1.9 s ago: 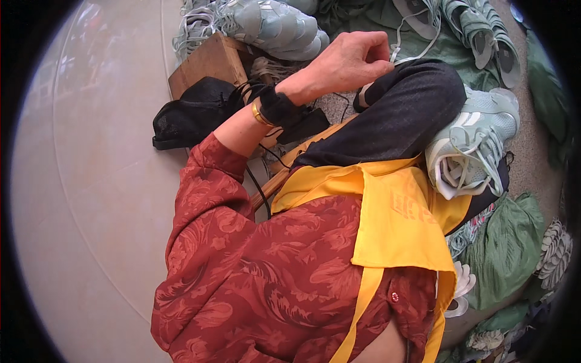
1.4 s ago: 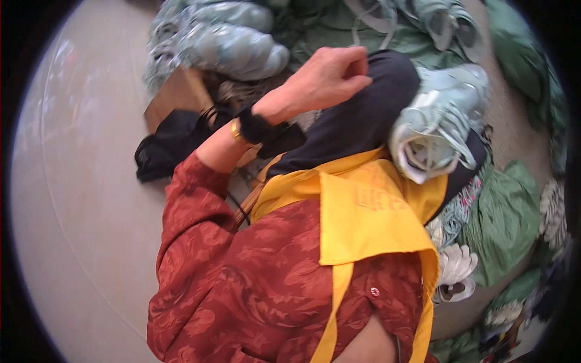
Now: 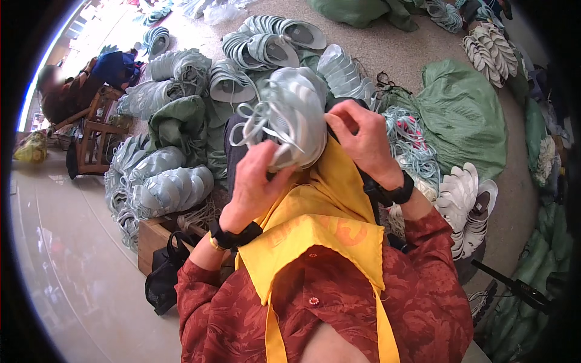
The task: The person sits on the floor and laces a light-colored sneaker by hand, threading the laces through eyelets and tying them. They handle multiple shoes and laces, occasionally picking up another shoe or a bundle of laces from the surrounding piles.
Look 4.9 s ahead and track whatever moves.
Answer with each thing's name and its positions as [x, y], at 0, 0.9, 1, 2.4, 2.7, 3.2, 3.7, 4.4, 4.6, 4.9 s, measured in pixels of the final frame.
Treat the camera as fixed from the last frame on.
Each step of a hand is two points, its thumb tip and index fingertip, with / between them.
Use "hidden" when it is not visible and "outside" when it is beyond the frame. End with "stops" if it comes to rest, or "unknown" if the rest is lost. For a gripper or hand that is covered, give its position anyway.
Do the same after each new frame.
laced pale blue sneaker upper: [286, 118] [248, 106] [247, 106] [297, 114] hidden hidden hidden hidden hidden hidden
pale blue mesh sneaker upper: hidden [304, 119] [306, 119] [379, 85] [296, 126] [299, 124] [288, 133] [276, 129] stops
left hand: [291, 167]/[280, 151] [253, 137]/[239, 121] [252, 138]/[237, 120] [304, 164]/[312, 149] [296, 167]/[296, 147] [280, 148]/[275, 138] [266, 149]/[257, 141] [247, 150]/[238, 143] stops
right hand: [327, 121]/[333, 118] [324, 163]/[321, 144] [327, 158]/[326, 139] [430, 111]/[418, 96] [332, 163]/[332, 147] [316, 176]/[315, 164] [394, 188]/[389, 179] [359, 240]/[356, 228] [356, 249]/[350, 239] [352, 252]/[347, 241]

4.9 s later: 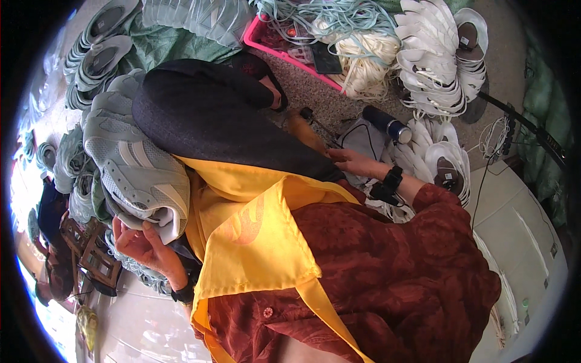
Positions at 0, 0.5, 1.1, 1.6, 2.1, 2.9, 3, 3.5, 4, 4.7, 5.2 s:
left hand: [142, 223]/[131, 229] [142, 224]/[131, 230] [142, 227]/[130, 233] [144, 228]/[131, 234] [165, 237]/[161, 238] [246, 242]/[241, 233] [249, 243]/[244, 232] [265, 237]/[258, 221] [255, 240]/[245, 230] [210, 250]/[213, 252] [176, 271]/[181, 268]
right hand: [330, 165]/[320, 152] [331, 161]/[320, 158] [334, 132]/[329, 128] [336, 131]/[331, 124] [321, 77]/[314, 71] [322, 81]/[316, 74] [322, 82]/[315, 76] [336, 84]/[326, 76] [321, 68]/[312, 66] [314, 43]/[306, 42] [301, 34]/[295, 34]

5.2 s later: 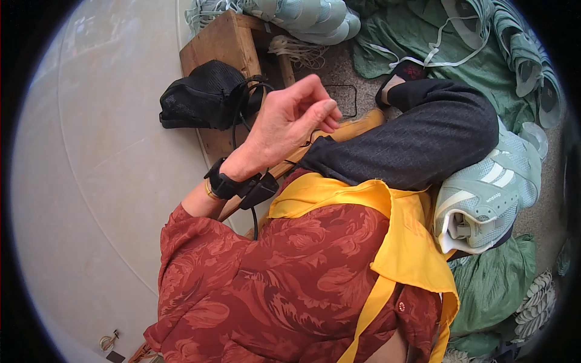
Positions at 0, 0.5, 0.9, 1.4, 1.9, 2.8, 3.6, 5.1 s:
left hand: [331, 104]/[331, 110] [327, 86]/[330, 91] [416, 112]/[408, 113] [480, 199]/[482, 186] [478, 198]/[486, 184] [474, 185]/[476, 174] [471, 172]/[471, 162] [456, 267]/[460, 254]
right hand: [456, 229]/[458, 223] [456, 227]/[457, 221] [444, 227]/[445, 221] [475, 246]/[486, 243] [464, 227]/[492, 222] [466, 235]/[482, 233] [475, 208]/[472, 210] [458, 263]/[461, 260]

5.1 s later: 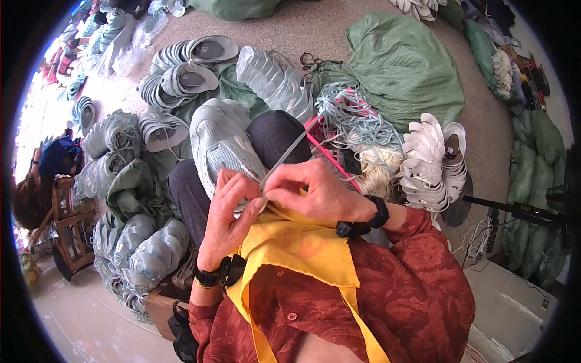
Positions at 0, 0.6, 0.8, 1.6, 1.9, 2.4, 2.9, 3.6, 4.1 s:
pale blue flat shoelace: [286, 154] [277, 166] [282, 162] [285, 159] [295, 157] [279, 164] [241, 179] [248, 184] [255, 166]
left hand: [265, 199]/[255, 196] [236, 197]/[229, 207] [237, 197]/[233, 208] [232, 201]/[226, 204] [222, 197]/[221, 203] [242, 188]/[235, 192] [230, 184]/[217, 182] [227, 187]/[211, 182] [223, 173]/[209, 178]
right hand: [274, 189]/[271, 186] [326, 117]/[325, 115] [328, 112]/[325, 107] [352, 113]/[351, 119] [376, 113]/[376, 119] [319, 122]/[314, 116] [254, 177]/[252, 173] [259, 178]/[253, 175] [255, 163]/[255, 160]

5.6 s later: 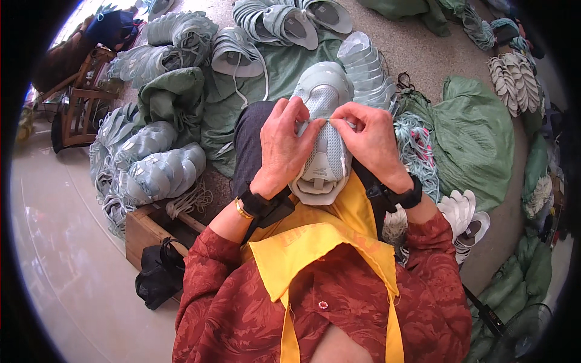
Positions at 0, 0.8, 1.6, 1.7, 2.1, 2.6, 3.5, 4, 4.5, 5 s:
pale blue flat shoelace: [327, 120] [320, 120] [319, 119] [318, 118] [287, 122] [296, 122] [311, 122] [304, 118] [307, 119] [310, 119]
left hand: [320, 121]/[303, 118] [312, 128]/[303, 121] [310, 116]/[308, 112] [304, 117]/[301, 111] [217, 132]/[215, 135] [245, 134]/[242, 128] [247, 146]/[245, 143] [135, 127]/[134, 127] [75, 176]/[75, 179] [75, 178]/[76, 181]
right hand: [336, 120]/[337, 118] [330, 123]/[336, 118] [327, 120]/[332, 114] [331, 121]/[334, 112] [352, 138]/[349, 125] [348, 128]/[347, 123] [369, 141]/[369, 137] [405, 149]/[401, 144] [454, 167]/[451, 161] [480, 176]/[477, 170]

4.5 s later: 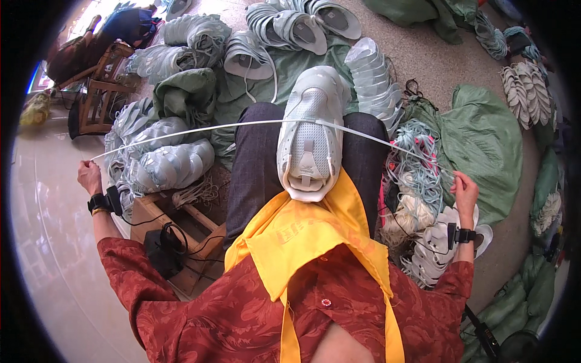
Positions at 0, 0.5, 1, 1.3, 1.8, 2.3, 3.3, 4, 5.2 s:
left hand: [90, 160]/[90, 163] [89, 162]/[90, 165] [99, 152]/[100, 156] [103, 157]/[104, 157] [90, 117]/[91, 118] [265, 148]/[260, 150] [286, 121]/[285, 121] [285, 111]/[283, 111] [295, 121]/[291, 119]
right hand: [457, 177]/[454, 171] [485, 188]/[483, 181] [487, 190]/[485, 185] [476, 186]/[474, 184] [486, 143]/[479, 139] [351, 149]/[347, 146] [337, 118]/[333, 109] [330, 120]/[330, 116] [329, 120]/[332, 119]

